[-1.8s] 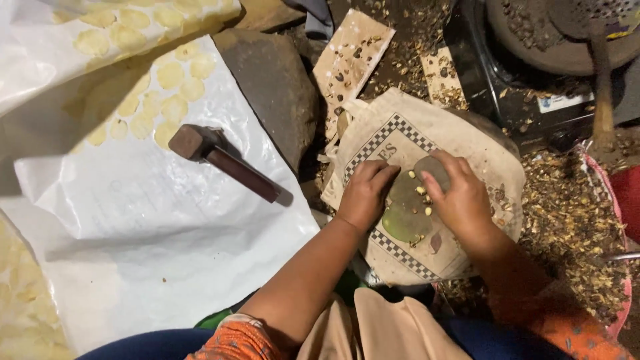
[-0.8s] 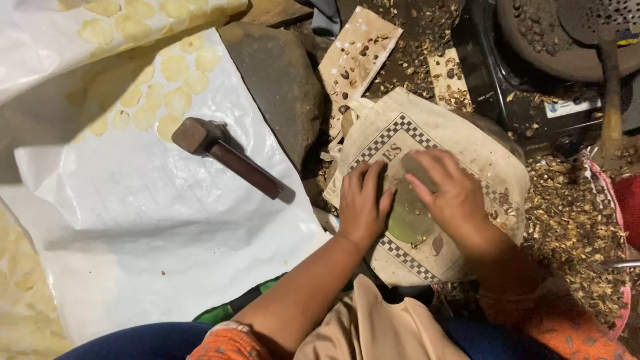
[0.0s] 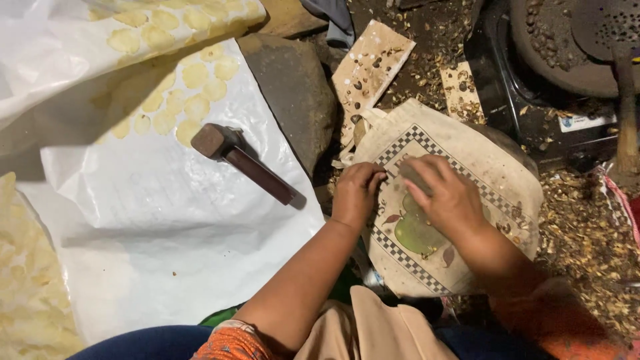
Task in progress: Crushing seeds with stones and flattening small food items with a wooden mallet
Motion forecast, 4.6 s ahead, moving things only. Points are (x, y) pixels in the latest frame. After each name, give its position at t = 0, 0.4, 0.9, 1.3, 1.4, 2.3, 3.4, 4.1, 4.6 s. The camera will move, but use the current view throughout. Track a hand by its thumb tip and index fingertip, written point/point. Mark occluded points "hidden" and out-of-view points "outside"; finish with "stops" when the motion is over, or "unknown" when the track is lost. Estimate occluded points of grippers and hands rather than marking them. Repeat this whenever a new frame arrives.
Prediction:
round grey stone: (416, 176) (422, 172) (411, 178) (437, 187) (427, 190) (475, 182) stops
left hand: (383, 175)/(382, 171) (401, 181)/(395, 148) (399, 196)/(387, 162) (406, 192)/(405, 160) (401, 190)/(403, 163) (404, 183)/(405, 181) (390, 190)/(388, 180) (425, 210)/(439, 203) (351, 160)/(366, 161)
right hand: (409, 184)/(410, 162) (413, 177)/(416, 152) (404, 188)/(403, 164) (430, 192)/(438, 170) (420, 194)/(428, 169) (439, 216)/(442, 208) (462, 229)/(458, 223) (475, 232)/(469, 224) (542, 237)/(529, 213)

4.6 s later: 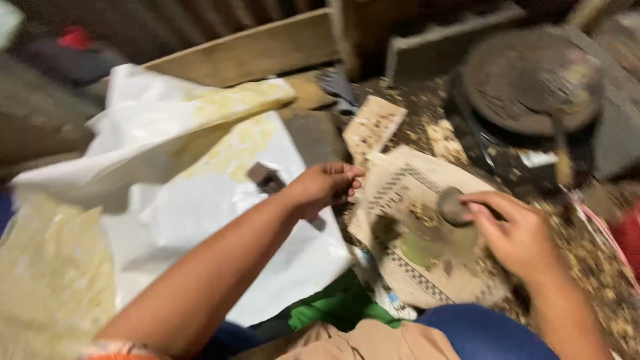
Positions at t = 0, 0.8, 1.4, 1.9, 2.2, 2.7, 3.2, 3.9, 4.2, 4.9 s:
brown wooden-handled mallet: (268, 180) (265, 189) (223, 191) (210, 158) (230, 191) (214, 167) (208, 163) (188, 149) (221, 183) (213, 165)
left hand: (351, 175)/(361, 176) (198, 202)/(202, 194) (201, 202)/(197, 198) (198, 194)/(192, 181) (184, 190)/(185, 190) (182, 206)/(180, 201) (191, 197)/(190, 196) (192, 202)/(179, 184) (176, 204)/(173, 201) (167, 218)/(166, 212)
right hand: (478, 214)/(467, 199) (258, 200)/(271, 194) (214, 202)/(230, 191) (199, 180)/(202, 179) (217, 205)/(236, 198) (195, 181)/(215, 176) (187, 175)/(201, 178) (161, 166)/(179, 171) (200, 198)/(215, 188) (187, 183)/(206, 171)

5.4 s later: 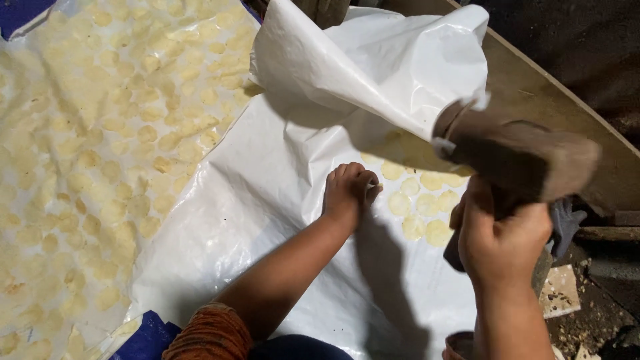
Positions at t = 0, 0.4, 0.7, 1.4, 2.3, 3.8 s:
brown wooden-handled mallet: (508, 170) (396, 189) (519, 167) (390, 184) (421, 266) (427, 259)
white plastic sheet with yellow chips: (342, 185) (342, 185) (342, 185) (342, 185) (369, 184) (379, 190)
left hand: (380, 188)/(371, 187) (344, 199)/(352, 191) (365, 191)/(370, 169) (345, 186)/(357, 175) (223, 140)/(213, 132) (400, 243)/(407, 203)
right hand: (482, 190)/(491, 177) (385, 201)/(404, 207) (481, 187)/(492, 176) (381, 199)/(400, 203) (531, 221)/(521, 237) (428, 286)/(436, 273)

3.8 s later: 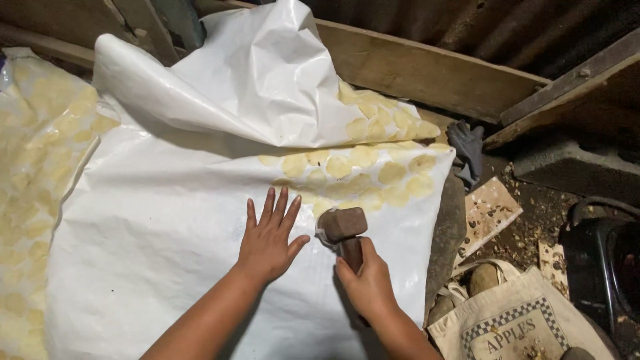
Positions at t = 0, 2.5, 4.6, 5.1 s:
brown wooden-handled mallet: (346, 238) (373, 241) stops
white plastic sheet with yellow chips: (255, 200) (353, 194) stops
right hand: (341, 265)/(347, 248) outside outside outside

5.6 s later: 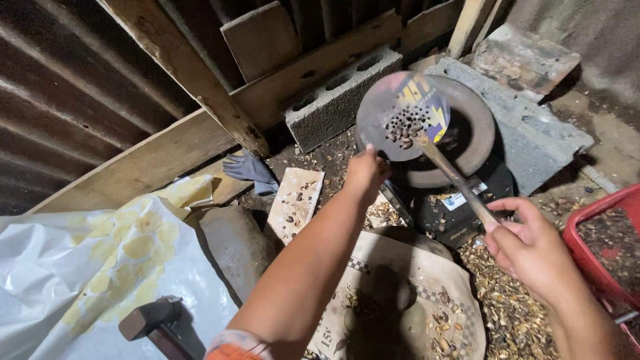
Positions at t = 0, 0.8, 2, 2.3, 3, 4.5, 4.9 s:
round grey stone: (395, 290) (395, 290) (395, 290) (377, 284) (393, 297) (345, 294) (337, 293)
perforated ladle with wooden handle: (425, 146) (456, 152) (436, 155) stops
handful of seeds: (404, 130) hidden hidden hidden (356, 303) hidden hidden
left hand: (370, 146)/(384, 150) (369, 167)/(384, 179) (275, 299)/(285, 305) (355, 306)/(359, 297) (354, 303)/(350, 297) (324, 304)/(325, 297) (323, 306)/(310, 286)
right hand: (493, 232)/(488, 208) (493, 206)/(494, 192) (342, 336)/(327, 314) (370, 307)/(363, 276) (382, 304)/(382, 283) (340, 301)/(335, 281) (335, 299)/(328, 278)

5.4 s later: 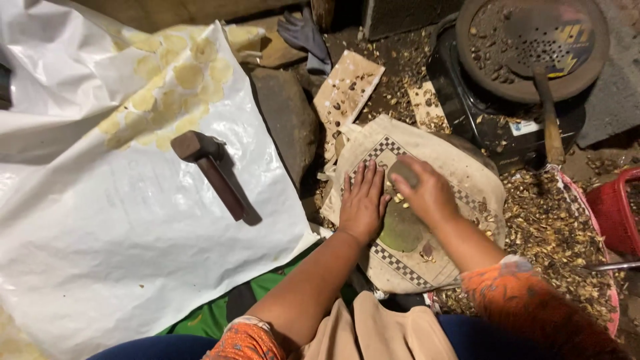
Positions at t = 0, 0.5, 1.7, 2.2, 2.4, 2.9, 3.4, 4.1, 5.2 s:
round grey stone: (405, 174) (441, 177) stops
brown wooden-handled mallet: (207, 166) (207, 166) (207, 166) (207, 166) (207, 166) (207, 166) (207, 166) (207, 166) (259, 165)
handful of seeds: (400, 199) (400, 199) (400, 199) (400, 199) (400, 199) (402, 175) (399, 185) (395, 198) (170, 189)
left hand: (389, 195)/(381, 167) (393, 198)/(397, 194) (332, 224)/(327, 227) (350, 225)/(346, 238) (356, 213)/(353, 222) (399, 164)/(413, 158) (453, 93)/(432, 80) (390, 185)/(398, 190) (171, 195)/(177, 187)
right hand: (396, 179)/(400, 158) (457, 209)/(459, 190) (414, 292)/(413, 282) (424, 298)/(422, 289) (440, 274)/(444, 266) (428, 172)/(425, 164) (450, 195)/(443, 189) (403, 205)/(398, 191) (256, 179)/(272, 167)

